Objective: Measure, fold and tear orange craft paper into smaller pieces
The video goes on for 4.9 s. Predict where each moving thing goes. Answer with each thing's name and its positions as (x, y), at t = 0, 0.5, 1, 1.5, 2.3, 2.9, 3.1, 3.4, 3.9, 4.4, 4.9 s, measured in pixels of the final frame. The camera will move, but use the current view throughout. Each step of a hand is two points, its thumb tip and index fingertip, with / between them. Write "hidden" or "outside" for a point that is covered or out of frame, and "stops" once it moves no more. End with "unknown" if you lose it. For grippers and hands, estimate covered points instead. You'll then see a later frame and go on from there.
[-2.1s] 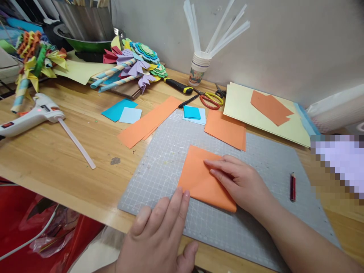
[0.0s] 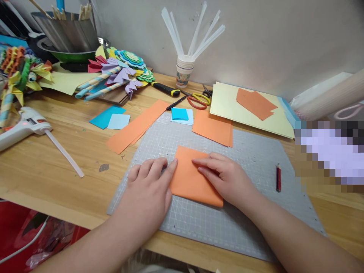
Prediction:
left hand: (165, 181)/(177, 163) (166, 181)/(175, 163) (165, 181)/(175, 162) (164, 180)/(175, 162) (166, 215)/(171, 196) (205, 204)/(207, 189) (220, 207)/(224, 179) (213, 201)/(225, 180) (214, 201)/(227, 181) (213, 201)/(228, 182) (214, 201)/(230, 180)
right hand: (202, 167)/(192, 163) (191, 199)/(182, 181) (182, 231)/(181, 194) (223, 238)/(215, 209) (227, 240)/(214, 210) (243, 167)/(228, 167) (231, 159)/(216, 139) (232, 162)/(217, 139) stops

